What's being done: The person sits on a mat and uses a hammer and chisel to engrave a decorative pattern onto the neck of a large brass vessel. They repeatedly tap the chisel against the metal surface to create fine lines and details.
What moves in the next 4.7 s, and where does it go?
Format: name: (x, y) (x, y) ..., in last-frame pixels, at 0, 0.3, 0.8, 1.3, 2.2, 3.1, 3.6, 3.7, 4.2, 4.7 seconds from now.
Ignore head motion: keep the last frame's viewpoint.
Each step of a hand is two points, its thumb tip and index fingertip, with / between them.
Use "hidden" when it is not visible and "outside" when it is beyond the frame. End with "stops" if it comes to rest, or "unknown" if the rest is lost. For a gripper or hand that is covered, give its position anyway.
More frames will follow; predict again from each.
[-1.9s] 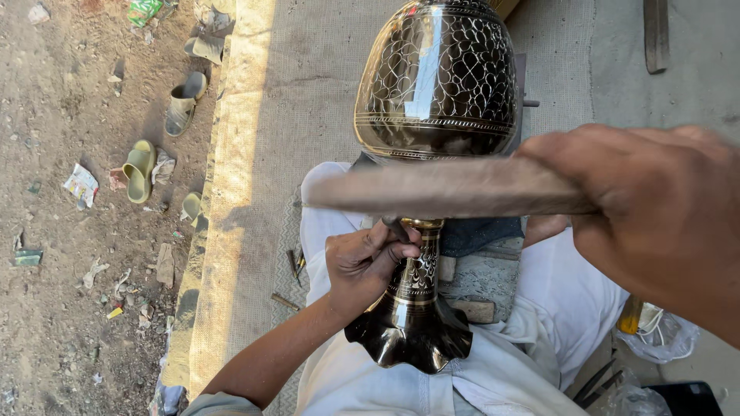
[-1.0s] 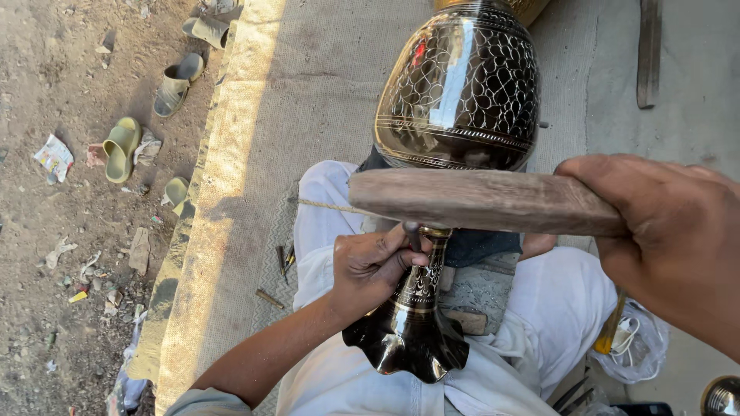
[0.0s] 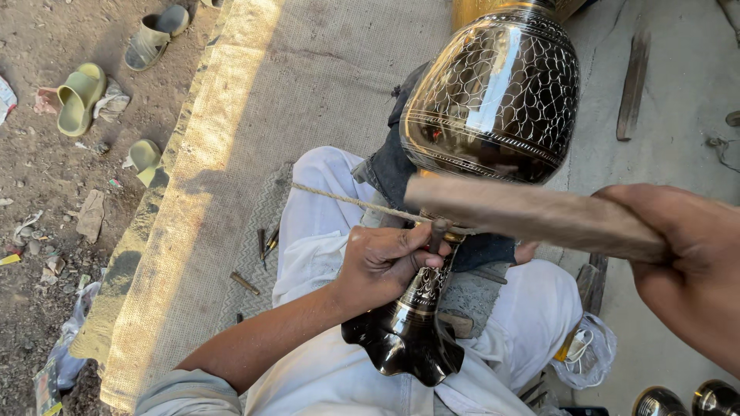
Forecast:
flat wooden mallet stick: (549, 220) (620, 165) (551, 206) (531, 216) (530, 229) (532, 238) (499, 235) (509, 223) (507, 228) (513, 239)
small metal chisel: (436, 237) (432, 230) (444, 246) (432, 248) (427, 252) (432, 252) (433, 254) (427, 245) (430, 255) (431, 275)
left hand: (429, 250)/(440, 225) (430, 248)/(442, 213) (431, 263)/(448, 232) (422, 261)/(444, 235) (422, 263)/(438, 244) (427, 268)/(442, 250) (428, 269)/(442, 241) (428, 265)/(440, 232) (427, 263)/(443, 232) (414, 280)/(445, 259)
right hand: (629, 247)/(602, 208) (602, 221)/(598, 188) (641, 247)/(607, 201) (590, 252)/(573, 210) (583, 268)/(570, 225) (595, 270)/(577, 238) (583, 265)/(565, 230) (590, 254)/(564, 217) (564, 241)/(549, 231) (574, 266)/(553, 219)

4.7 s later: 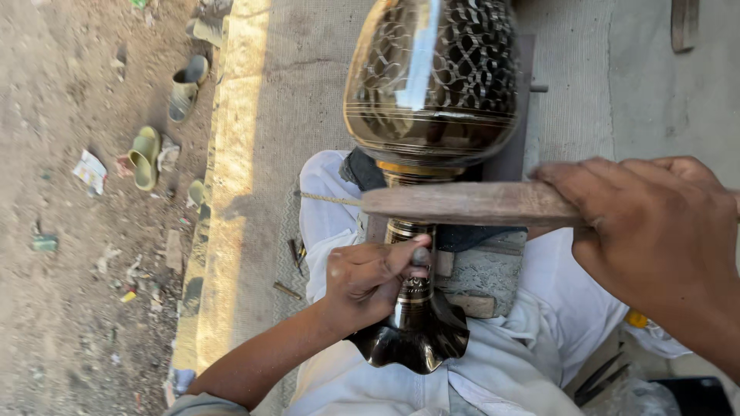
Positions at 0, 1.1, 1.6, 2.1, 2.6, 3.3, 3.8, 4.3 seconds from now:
flat wooden mallet stick: (509, 203) (516, 244) (505, 245) (496, 249) (483, 260) (495, 242) (506, 267) (577, 279)
small metal chisel: (419, 259) hidden hidden hidden hidden hidden hidden (434, 254)
left hand: (408, 267)/(424, 241) (394, 266)/(399, 248) (379, 269)/(392, 270) (386, 271)/(395, 261) (371, 278)/(375, 273) (385, 269)/(399, 265) (388, 276)/(386, 254) (421, 279)/(450, 247)
right hand: (587, 221)/(548, 171) (553, 264)/(542, 210) (554, 274)/(536, 215) (551, 270)/(531, 212) (559, 280)/(531, 224) (579, 265)/(523, 196) (557, 290)/(547, 222) (519, 320)/(543, 303)

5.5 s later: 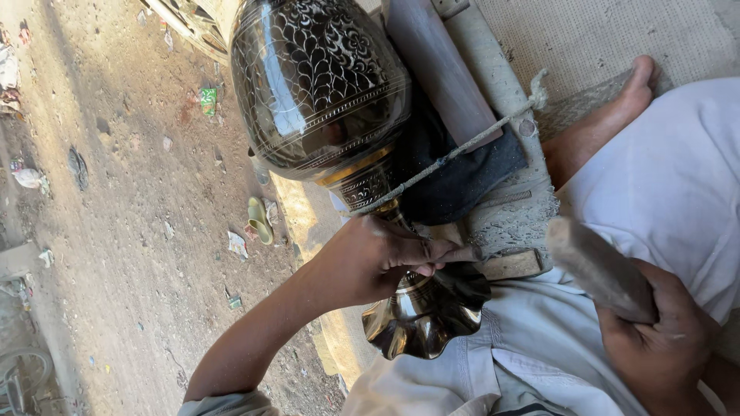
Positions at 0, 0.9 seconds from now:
right hand: (594, 286)/(628, 266) (577, 291)/(585, 256)

